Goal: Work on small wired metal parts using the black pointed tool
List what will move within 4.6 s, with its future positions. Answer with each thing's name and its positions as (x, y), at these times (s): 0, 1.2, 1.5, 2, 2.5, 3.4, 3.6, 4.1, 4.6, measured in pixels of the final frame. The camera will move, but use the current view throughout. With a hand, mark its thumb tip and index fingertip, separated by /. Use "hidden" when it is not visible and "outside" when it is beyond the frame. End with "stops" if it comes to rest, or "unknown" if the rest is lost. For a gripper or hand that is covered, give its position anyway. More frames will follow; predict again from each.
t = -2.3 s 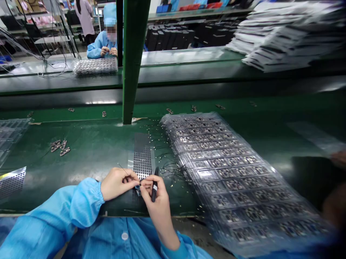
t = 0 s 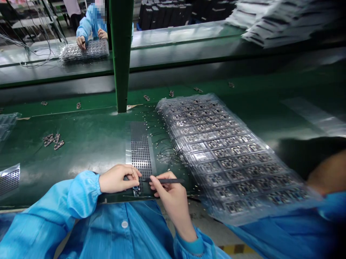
black pointed tweezers: (164, 181) (170, 181) (165, 179) (159, 178) (159, 178) (158, 180) (161, 182) (157, 183) (157, 181)
left hand: (139, 183)/(135, 186) (140, 180)/(137, 181) (138, 177)/(134, 178) (137, 177)/(134, 180) (137, 177)/(135, 180) (137, 179)/(134, 180) (136, 176)/(134, 177) (136, 179)/(137, 180) (135, 181)/(138, 176)
right hand: (151, 176)/(155, 182) (157, 175)/(158, 182) (151, 174)/(153, 180) (148, 173)/(151, 179) (148, 173)/(151, 178) (148, 175)/(151, 181) (150, 175)/(153, 182) (140, 180)/(141, 174) (139, 179)/(143, 175)

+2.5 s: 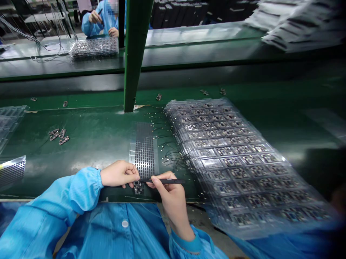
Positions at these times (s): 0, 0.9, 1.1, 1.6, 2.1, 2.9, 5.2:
small wired metal part: (138, 187) (137, 187) (137, 185) (139, 186) (140, 188) (139, 185) (66, 95)
small wired metal part: (159, 96) (159, 96) (159, 96) (159, 96) (159, 96) hidden (104, 95)
left hand: (140, 178)/(137, 181) (140, 180)/(137, 181) (139, 177)/(137, 178) (139, 180)/(140, 181) (138, 182)/(142, 177) (139, 180)/(142, 173) (105, 92)/(103, 91)
right hand: (152, 175)/(155, 181) (152, 177)/(154, 183) (154, 178)/(157, 184) (143, 181)/(145, 176) (143, 180)/(147, 177) (145, 179)/(148, 175) (155, 176)/(150, 173)

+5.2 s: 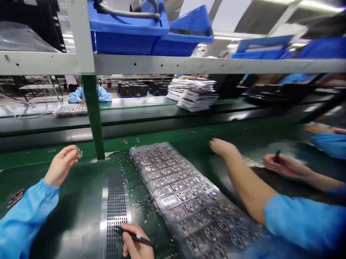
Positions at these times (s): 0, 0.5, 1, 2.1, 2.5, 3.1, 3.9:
black pointed tweezers: (135, 237) (125, 225) (120, 229) (123, 226) (122, 226) (123, 225) (123, 229)
small wired metal part: (78, 153) (108, 227) (107, 235) (105, 234) (106, 233) (109, 235) (107, 238)
left hand: (79, 151)/(78, 148) (109, 221)/(110, 216) (108, 224)/(110, 230) (106, 222)/(110, 224) (105, 219)/(106, 222) (106, 223)/(106, 226) (107, 227)/(107, 230)
right hand: (126, 231)/(122, 228) (111, 227)/(115, 214) (106, 233)/(110, 228) (107, 226)/(114, 221) (105, 231)/(113, 222) (109, 225)/(115, 224) (109, 229)/(113, 225)

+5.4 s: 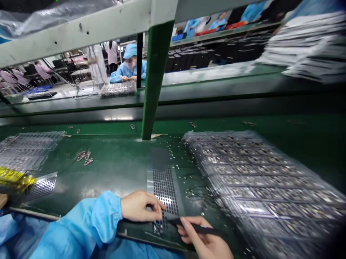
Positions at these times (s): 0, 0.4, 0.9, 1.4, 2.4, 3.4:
black pointed tweezers: (195, 227) (194, 226) (194, 223) (193, 223) (190, 218) (185, 215)
small wired metal part: (159, 226) (158, 226) (158, 227) (158, 225) (155, 218) (154, 218)
left hand: (161, 219)/(159, 220) (158, 217)/(159, 221) (159, 216)/(159, 220) (159, 217)/(159, 221) (158, 210)/(154, 210) (158, 209)/(154, 211)
right hand: (180, 218)/(180, 223) (178, 216)/(185, 224) (176, 212)/(183, 222) (176, 212)/(183, 222) (174, 207)/(178, 216) (171, 206)/(175, 215)

